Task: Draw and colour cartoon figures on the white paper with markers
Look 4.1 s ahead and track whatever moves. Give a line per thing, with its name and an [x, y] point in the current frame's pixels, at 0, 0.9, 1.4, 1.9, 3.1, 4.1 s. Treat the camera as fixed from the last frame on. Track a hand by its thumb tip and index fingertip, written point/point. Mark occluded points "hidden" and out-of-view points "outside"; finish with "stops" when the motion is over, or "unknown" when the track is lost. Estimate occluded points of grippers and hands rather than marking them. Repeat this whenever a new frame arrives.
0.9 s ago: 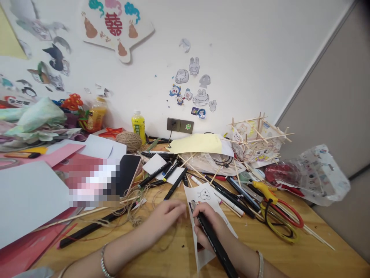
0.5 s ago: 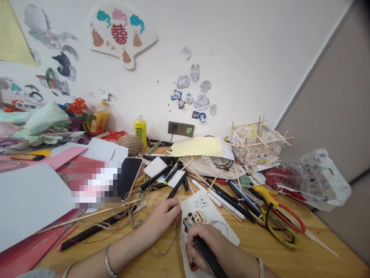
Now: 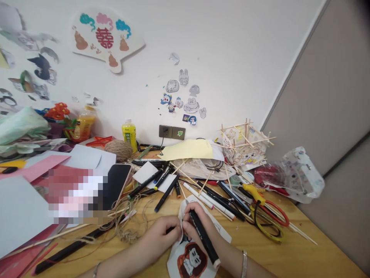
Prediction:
black marker pen: [203, 236] [201, 240] [198, 246] [199, 248] [199, 247] [200, 244]
right hand: [184, 224]/[186, 217] [185, 228]/[183, 214] [185, 230]/[181, 218] [187, 232]/[183, 222] stops

